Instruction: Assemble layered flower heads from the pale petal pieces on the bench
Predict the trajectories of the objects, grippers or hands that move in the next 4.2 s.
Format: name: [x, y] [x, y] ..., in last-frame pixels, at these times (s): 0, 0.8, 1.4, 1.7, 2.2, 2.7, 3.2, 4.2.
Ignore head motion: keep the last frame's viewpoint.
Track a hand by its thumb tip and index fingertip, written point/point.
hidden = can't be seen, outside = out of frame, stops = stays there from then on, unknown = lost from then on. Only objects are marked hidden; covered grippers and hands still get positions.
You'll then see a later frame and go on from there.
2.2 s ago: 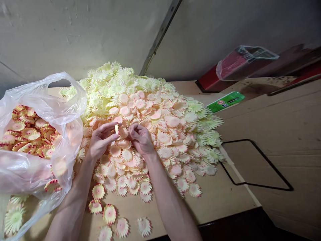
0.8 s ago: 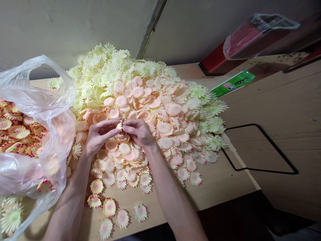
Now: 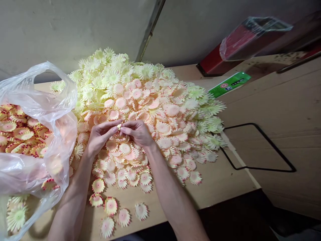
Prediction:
left hand: [119, 129]/[120, 122] [119, 129]/[118, 124] [119, 129]/[117, 129] [119, 127]/[118, 127] [121, 129]/[120, 129] [120, 128]/[119, 127] [117, 128]/[120, 128] [112, 123]/[115, 126]

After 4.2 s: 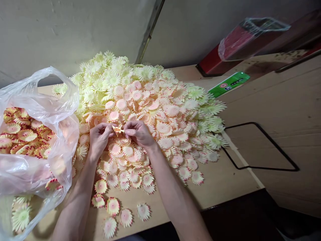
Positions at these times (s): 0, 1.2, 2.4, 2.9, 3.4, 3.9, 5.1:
stack of pale pink petal pieces: [119, 130] [123, 128] [120, 128] [120, 127] [120, 129] [126, 132] [121, 128]
left hand: [114, 124]/[116, 127] [107, 120]/[107, 125] [119, 129]/[117, 128] [120, 130]/[117, 130] [116, 125]/[114, 129] [116, 126]/[115, 129] [120, 129]/[118, 130]
right hand: [122, 132]/[124, 133] [128, 128]/[130, 129] [123, 131]/[121, 128] [121, 131]/[120, 130] [125, 129]/[124, 129] [136, 126]/[136, 130] [122, 130]/[121, 130]

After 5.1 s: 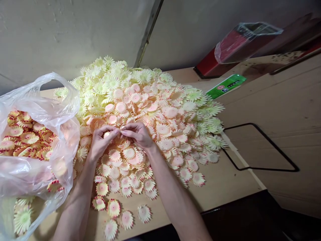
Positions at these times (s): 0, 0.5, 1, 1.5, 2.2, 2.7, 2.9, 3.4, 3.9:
stack of pale pink petal pieces: [120, 131] [122, 129] [121, 130] [119, 132] [112, 131] [121, 128] stops
left hand: [119, 131]/[118, 132] [119, 130]/[118, 134] [119, 131]/[118, 132] [113, 126]/[111, 131] [115, 130]/[109, 121] [122, 133]/[118, 133] stops
right hand: [121, 133]/[120, 132] [122, 132]/[123, 131] [121, 133]/[121, 131] [127, 133]/[127, 133] [120, 133]/[123, 132] stops

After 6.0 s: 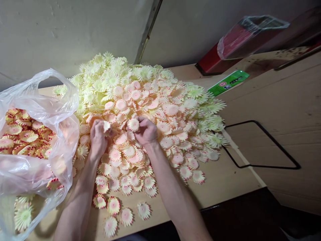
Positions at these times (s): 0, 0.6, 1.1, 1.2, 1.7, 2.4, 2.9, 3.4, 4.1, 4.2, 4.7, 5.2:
stack of pale pink petal pieces: [133, 125] [126, 124] stops
pale pink petal piece: [106, 126] [104, 127] [108, 126] [110, 125] [107, 127] [114, 123] [114, 131] [111, 138] [113, 136] [112, 135] [115, 127] [116, 126]
left hand: [102, 119]/[103, 128] [112, 123]/[110, 125] [108, 120]/[113, 127] [111, 122]/[115, 123] [107, 120]/[108, 135] [113, 124]/[113, 131] [113, 124]/[112, 127] [113, 125]/[107, 127] [112, 126]/[110, 131] [111, 127]/[111, 134] [118, 129]/[113, 123] [115, 127]/[117, 126]
right hand: [138, 124]/[137, 126] [132, 125]/[131, 126] stops

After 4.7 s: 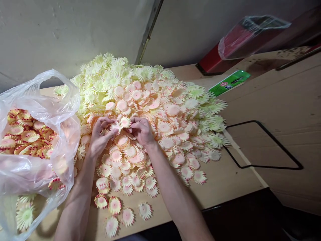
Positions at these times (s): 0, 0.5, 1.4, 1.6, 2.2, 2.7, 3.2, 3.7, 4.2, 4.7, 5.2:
stack of pale pink petal pieces: [125, 123] [125, 124] [125, 124] [124, 124] [125, 123] [121, 126] [121, 126] [121, 127] [121, 127] [121, 126] [123, 129]
left hand: [119, 129]/[114, 123] [116, 127]/[118, 126] [119, 128]/[117, 117] [118, 128]/[114, 113] [116, 127]/[110, 121] [122, 129]/[121, 129] [121, 128]/[121, 130] [121, 128]/[122, 130] [122, 129]/[122, 131] [121, 129]/[121, 129] [118, 127]/[117, 130]
right hand: [130, 125]/[130, 127] [130, 125]/[130, 126] [130, 125]/[130, 126] [130, 125]/[129, 126] [130, 125]/[130, 125] [121, 131]/[121, 130] [120, 132]/[120, 130] [121, 130]/[121, 132] [121, 131]/[121, 132] [121, 130]/[122, 132] [125, 130]/[127, 132]

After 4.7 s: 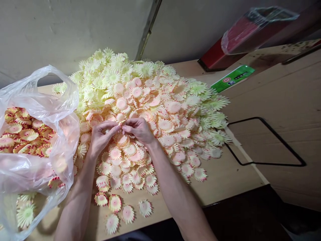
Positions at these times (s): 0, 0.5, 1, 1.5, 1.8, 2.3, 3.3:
stack of pale pink petal pieces: [121, 124] [123, 127] [133, 120] [125, 122] [124, 121] [122, 120] [115, 122]
left hand: [121, 127]/[121, 127] [118, 125]/[117, 128] [103, 117]/[102, 122] [115, 122]/[110, 117] [115, 123]/[110, 119] [113, 127]/[108, 112] [113, 125]/[109, 110]
right hand: [121, 128]/[122, 130] [125, 128]/[127, 130] [136, 121]/[137, 125] [130, 126]/[130, 126] [129, 121]/[127, 122] [122, 122]/[127, 117] [121, 124]/[121, 123]

